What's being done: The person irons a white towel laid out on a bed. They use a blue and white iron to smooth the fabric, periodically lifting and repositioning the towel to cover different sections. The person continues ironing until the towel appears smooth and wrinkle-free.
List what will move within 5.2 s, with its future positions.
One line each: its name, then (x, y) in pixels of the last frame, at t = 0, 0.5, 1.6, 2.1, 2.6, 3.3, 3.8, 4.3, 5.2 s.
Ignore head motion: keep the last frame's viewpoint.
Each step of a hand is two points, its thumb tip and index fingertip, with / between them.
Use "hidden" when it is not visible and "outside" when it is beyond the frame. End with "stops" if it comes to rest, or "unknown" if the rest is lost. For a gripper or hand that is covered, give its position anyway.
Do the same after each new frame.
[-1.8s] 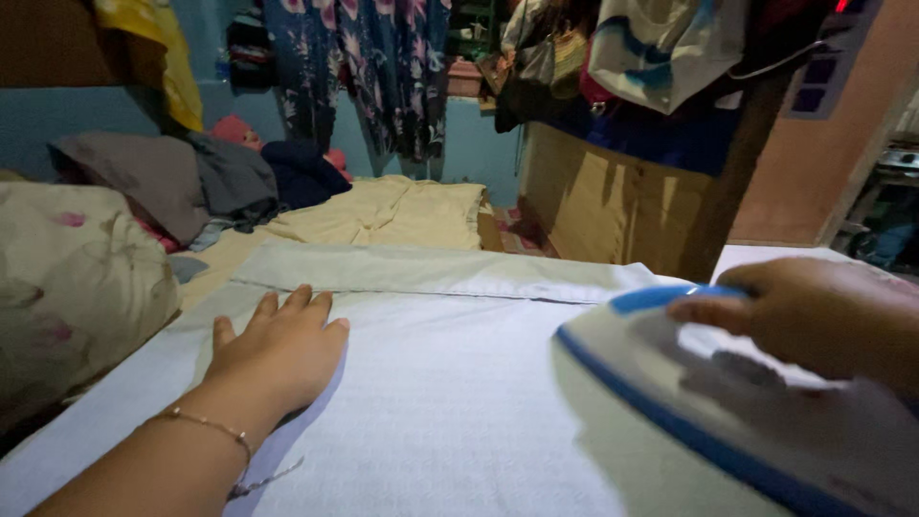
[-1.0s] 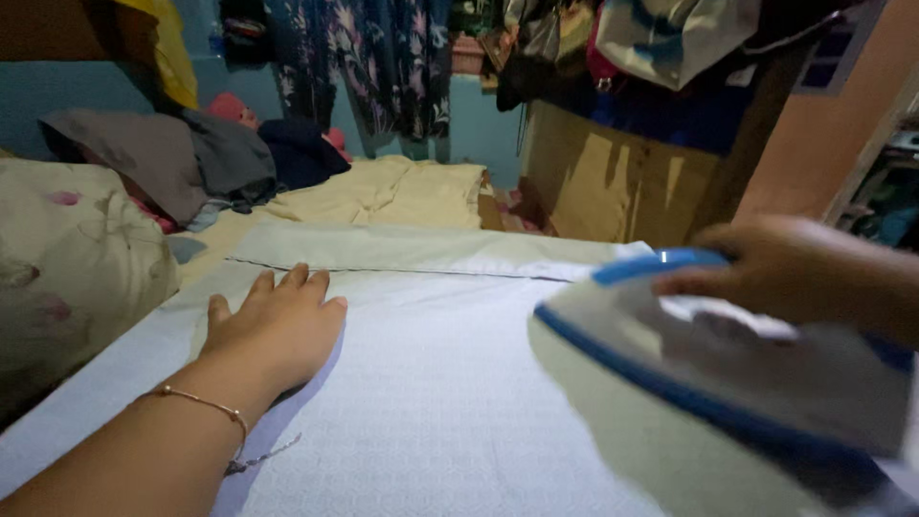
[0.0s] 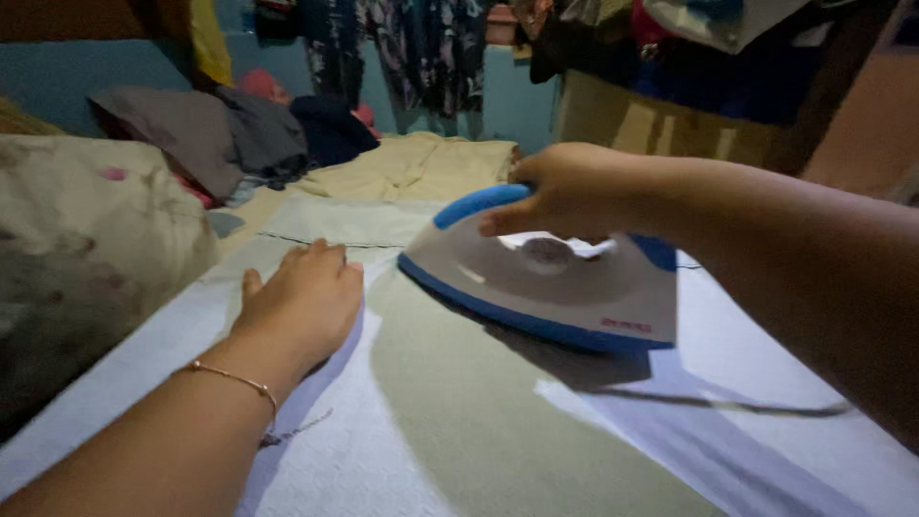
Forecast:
blue and white iron: (546, 276) (658, 307) (475, 278) (635, 320) (732, 313) (507, 283) (755, 314) (555, 282) (747, 316)
left hand: (349, 273)/(340, 266) (219, 276)/(208, 267) (245, 275)/(252, 229) (239, 266)/(246, 232) (211, 292)/(254, 236) (284, 280)/(262, 255) (259, 287)/(248, 259) (268, 283)/(258, 255) (353, 245)/(356, 218)
right hand: (480, 237)/(522, 233) (575, 260)/(606, 264) (412, 235)/(462, 229) (566, 276)/(585, 269) (681, 236)/(712, 261) (468, 225)/(474, 203) (720, 247)/(726, 249) (504, 236)/(515, 224) (691, 241)/(706, 256)

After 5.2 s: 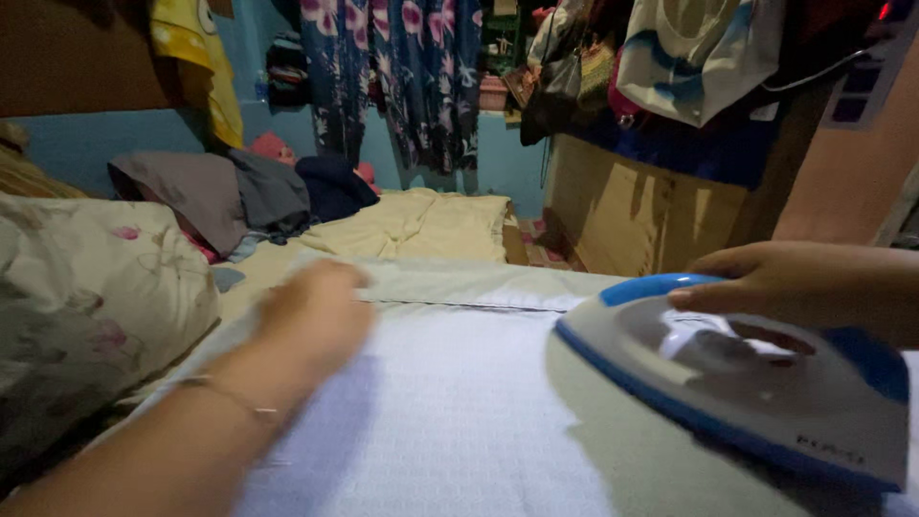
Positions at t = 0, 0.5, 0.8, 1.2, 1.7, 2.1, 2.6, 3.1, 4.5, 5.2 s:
blue and white iron: (740, 381) (747, 380) (771, 447) (773, 392) (769, 450) (775, 389) (753, 461) (729, 382) (702, 412) (666, 371)
left hand: (361, 309)/(365, 283) (453, 361)/(424, 320) (455, 361)/(424, 320) (456, 361)/(424, 320) (454, 362)/(423, 320) (455, 360)/(424, 322) (452, 362)/(421, 321) (454, 360)/(423, 320) (437, 367)/(423, 331) (416, 354)/(398, 329)
right hand: (679, 307)/(696, 320) (685, 309)/(720, 317) (724, 369)/(725, 359) (705, 321)/(748, 331) (736, 393)/(757, 384) (711, 318)/(765, 329) (721, 408)/(741, 399) (661, 326)/(690, 330) (640, 350)/(672, 354) (602, 306)/(644, 322)

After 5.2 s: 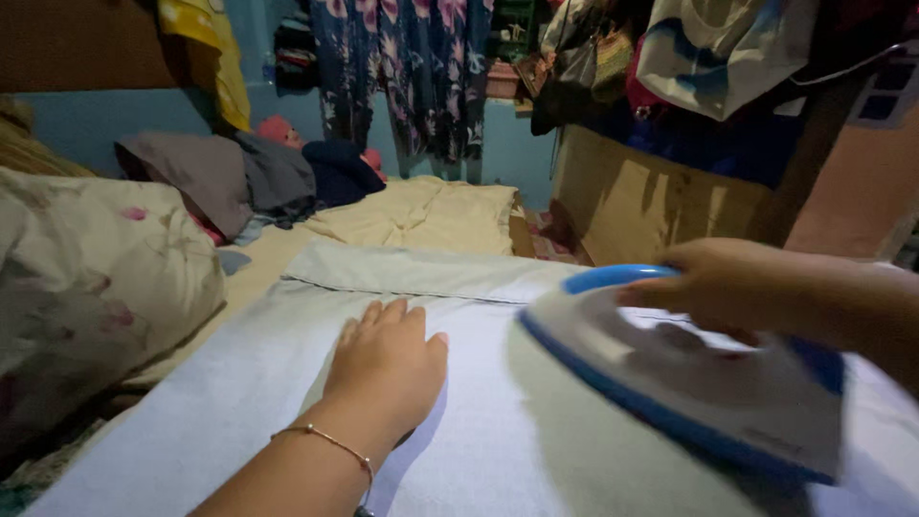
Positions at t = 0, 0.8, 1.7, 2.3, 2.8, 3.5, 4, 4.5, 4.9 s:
blue and white iron: (689, 371) (554, 356) (519, 357) (482, 368) (455, 350) (758, 391) (664, 403) (861, 210) outside
white towel: (474, 388) (474, 388) (420, 412) (391, 439) (450, 398) (450, 398) (450, 398) (598, 423) (770, 470)
left hand: (434, 344)/(416, 318) (359, 340)/(357, 320) (273, 342)/(267, 328) (256, 342)/(295, 320) (276, 332)/(296, 309) (252, 330)/(264, 319) (278, 323)/(286, 292) (415, 330)/(421, 309) (546, 337)/(567, 325)
right hand: (625, 302)/(667, 319) (494, 304)/(540, 313) (472, 304)/(520, 301) (440, 305)/(501, 310) (405, 289)/(468, 290) (706, 320)/(740, 326) (581, 344)/(599, 336) (836, 240)/(874, 225) (849, 329)/(898, 317)

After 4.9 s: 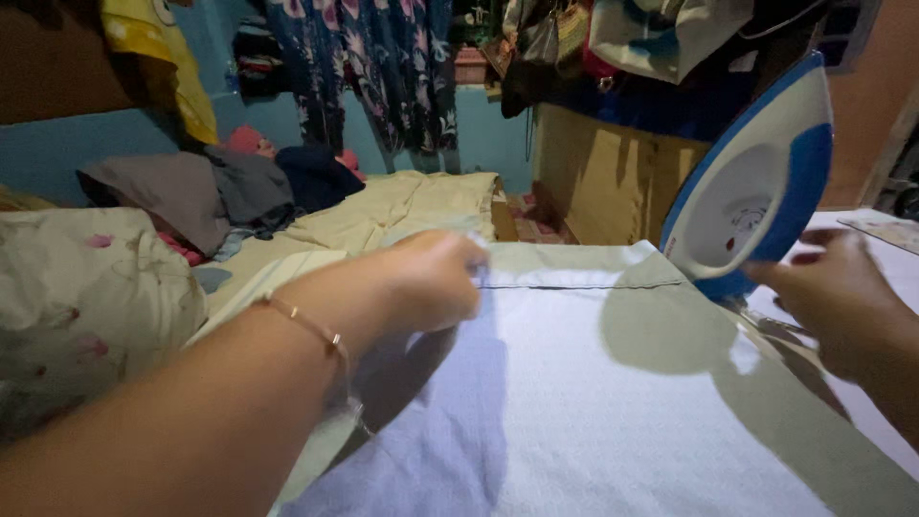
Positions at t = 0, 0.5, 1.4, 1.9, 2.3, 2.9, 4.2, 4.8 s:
white towel: (546, 381) (555, 380) (506, 310) (479, 152) (478, 235) (465, 348) (462, 325) (438, 350)
left hand: (453, 301)/(481, 289) (436, 291)/(453, 277) (367, 303)/(349, 287) (355, 100)/(358, 95) (278, 240)/(307, 252) (196, 358)/(227, 316) (280, 284)/(257, 308) (258, 306)/(209, 330)
right hand: (747, 267)/(793, 252) (727, 304)/(738, 318) (650, 281)/(672, 288) (640, 98)/(633, 78) (664, 264)/(638, 276) (716, 325)/(701, 323) (659, 273)/(660, 246) (686, 316)/(668, 304)

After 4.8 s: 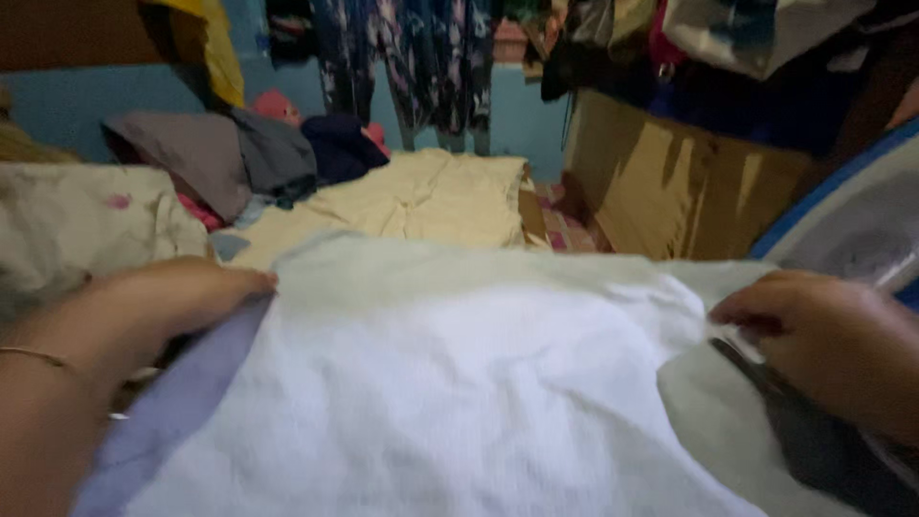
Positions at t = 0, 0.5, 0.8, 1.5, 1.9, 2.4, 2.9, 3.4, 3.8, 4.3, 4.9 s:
white towel: (467, 373) (480, 373) (493, 372) (499, 369) (470, 368) (457, 360) (450, 352) (502, 364) (498, 386) (511, 377) (479, 371)
left hand: (270, 286)/(219, 306) (269, 312)/(210, 315) (259, 315)/(204, 310) (274, 332)/(228, 303) (583, 381)/(549, 364) outside/(676, 385) (741, 515)/(699, 488) (483, 336)/(483, 335) (262, 276)/(229, 257) (260, 288)/(209, 312) (197, 328)/(161, 356)
right hand: (745, 342)/(723, 325) (795, 384)/(762, 343) (848, 441)/(792, 394) (820, 387)/(862, 416) (853, 348)/(837, 297) (864, 424)/(868, 359) (875, 378)/(871, 345) (853, 346)/(853, 360) (785, 329)/(792, 352) (800, 307)/(821, 331) (794, 379)/(775, 347)

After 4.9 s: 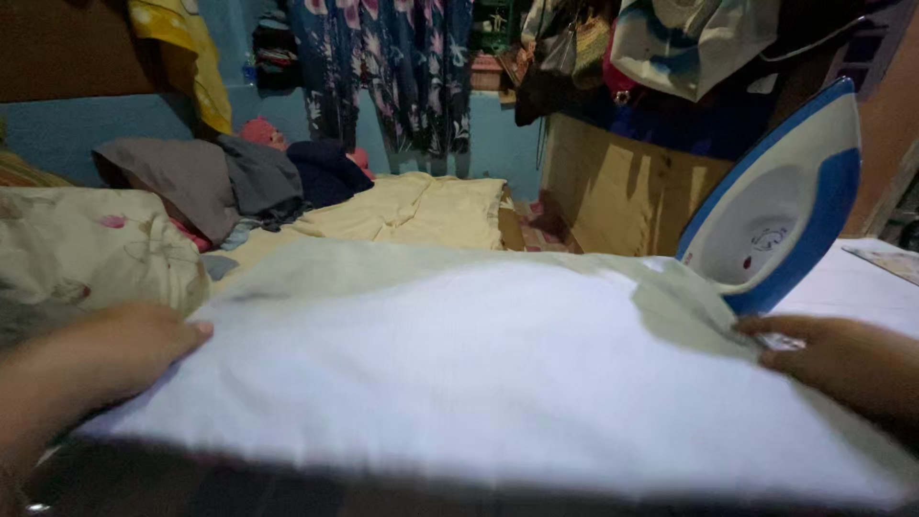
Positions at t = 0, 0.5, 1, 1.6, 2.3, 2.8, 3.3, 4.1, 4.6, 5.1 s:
blue and white iron: (773, 204) (778, 196) (580, 312) (697, 322) (466, 302) (422, 285) (389, 305) (400, 324) (364, 347) (299, 399)
white towel: (474, 366) (472, 371) (428, 375) (429, 371) (366, 393) (373, 402) (360, 414) (389, 415) stops
left hand: (203, 332)/(167, 361) (231, 306)/(191, 327) (243, 290)/(205, 301) (259, 274)/(224, 255) (251, 289)/(256, 270) (268, 320)/(241, 321) (227, 357)/(187, 364) (189, 367)/(156, 397) (164, 337)/(161, 347) (126, 341)/(159, 373)
right hand: (759, 361)/(741, 335) (780, 240)/(802, 240) (568, 260)/(569, 258) (672, 271)/(706, 274) (440, 260)/(461, 249) (390, 244)/(421, 240) (356, 268)/(382, 249) (357, 254)/(397, 273) (313, 285)/(344, 289) (251, 346)/(287, 338)

